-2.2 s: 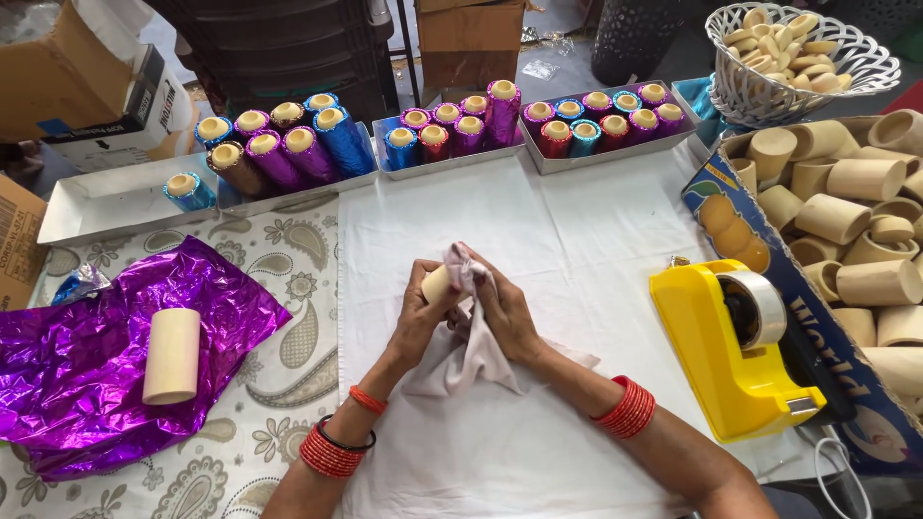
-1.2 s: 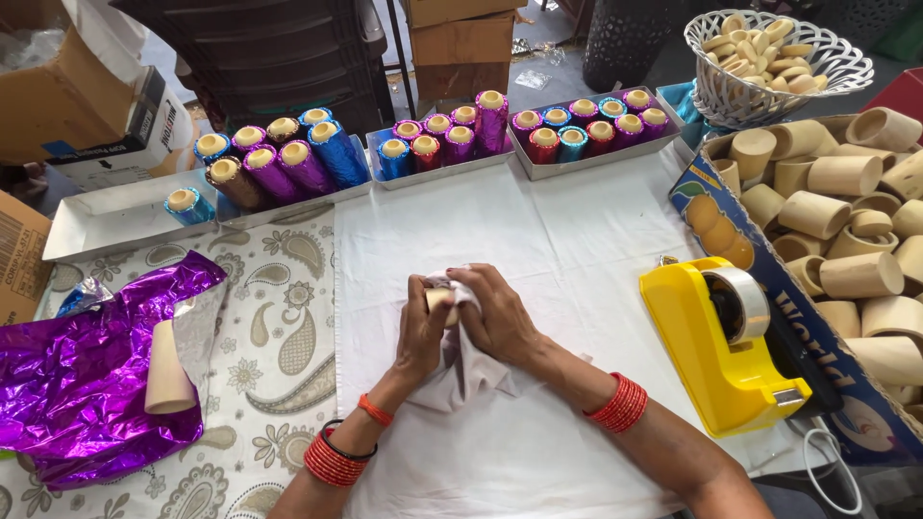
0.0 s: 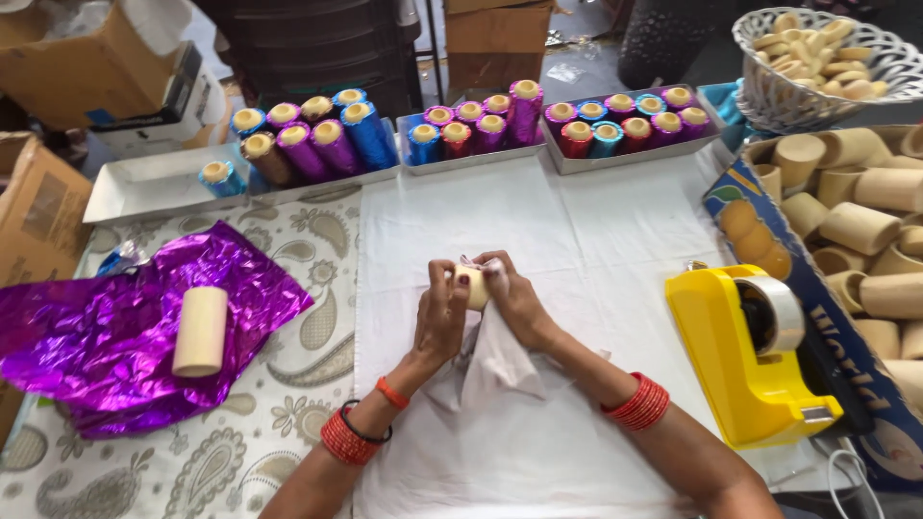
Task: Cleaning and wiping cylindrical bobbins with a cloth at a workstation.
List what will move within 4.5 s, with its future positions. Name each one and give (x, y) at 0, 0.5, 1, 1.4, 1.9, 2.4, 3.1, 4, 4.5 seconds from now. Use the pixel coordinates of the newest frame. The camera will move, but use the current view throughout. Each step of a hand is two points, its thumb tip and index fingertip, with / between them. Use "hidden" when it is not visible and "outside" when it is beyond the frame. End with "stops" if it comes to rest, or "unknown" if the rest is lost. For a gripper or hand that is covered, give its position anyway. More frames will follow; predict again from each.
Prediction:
short wooden cylindrical bobbin: (470, 287) (470, 289) (475, 294) (466, 287) (481, 292) (478, 294) (478, 275) (462, 292) (452, 299)
pale pinkish-white cloth: (490, 350) (492, 362) (503, 370) (496, 361) (510, 366) (500, 367) (501, 366) (491, 365) (500, 376)
left hand: (461, 278)/(455, 272) (451, 267)/(460, 276) (454, 282)/(454, 270) (448, 265)/(459, 274) (478, 286)/(459, 268) (469, 277)/(453, 270) (488, 284)/(483, 270) (438, 258)/(464, 272) (429, 258)/(451, 291)
right hand: (488, 271)/(476, 266) (481, 302)/(484, 261) (481, 328)/(471, 291) (474, 330)/(469, 279) (498, 270)/(479, 286) (489, 279)/(481, 269) (505, 265)/(490, 261) (488, 296)/(488, 263) (480, 316)/(472, 285)

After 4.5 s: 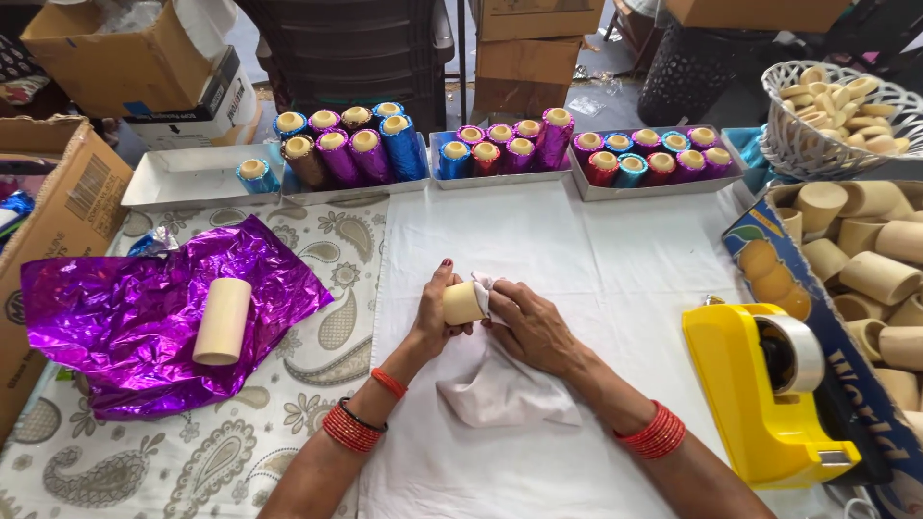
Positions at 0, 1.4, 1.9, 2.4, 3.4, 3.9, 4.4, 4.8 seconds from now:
short wooden cylindrical bobbin: (463, 303) (490, 276) (492, 273) (498, 271) (490, 276) (486, 283) (489, 280) (496, 275)
left hand: (444, 261)/(463, 295) (490, 282)/(478, 260) (491, 290)/(480, 255) (492, 284)/(480, 256) (481, 276)/(477, 278) (471, 265)/(471, 281) (477, 276)/(467, 275) (495, 295)/(477, 255)
right hand: (490, 321)/(485, 290) (510, 283)/(508, 276) (503, 286)/(510, 274) (504, 287)/(515, 275) (500, 298)/(514, 276) (505, 303)/(510, 283) (499, 303)/(513, 280) (499, 293)/(510, 273)

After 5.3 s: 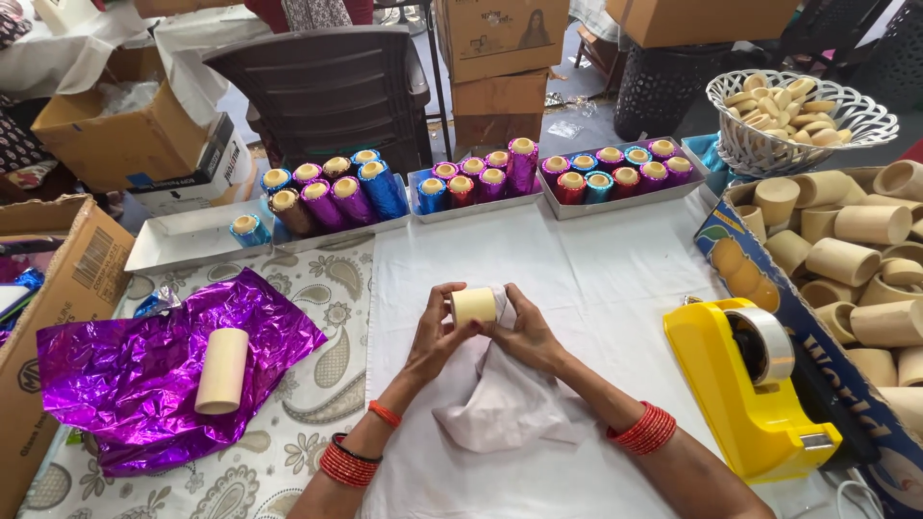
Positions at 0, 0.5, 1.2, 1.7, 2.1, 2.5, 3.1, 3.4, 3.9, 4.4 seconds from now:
short wooden cylindrical bobbin: (473, 306) (470, 304) (475, 301) (478, 296) (479, 299) (461, 309) (426, 313) (419, 317) (455, 295) (477, 317)
pale pinkish-white cloth: (503, 395) (502, 397) (501, 395) (501, 394) (504, 397) (511, 385) (507, 377) (508, 360) (598, 258) (611, 256)
left hand: (479, 320)/(465, 289) (453, 300)/(458, 290) (468, 309)/(460, 284) (476, 313)/(456, 282) (464, 305)/(451, 283) (440, 292)/(457, 305) (402, 277)/(441, 304) (398, 279)/(440, 304) (453, 304)/(445, 283) (484, 341)/(475, 297)
right hand: (476, 324)/(489, 304) (480, 323)/(488, 301) (481, 315)/(490, 301) (486, 314)/(492, 297) (488, 315)/(497, 298) (499, 318)/(494, 307) (477, 332)/(480, 297) (491, 373)/(457, 369) (594, 257)/(574, 227) (838, 138)/(784, 78)

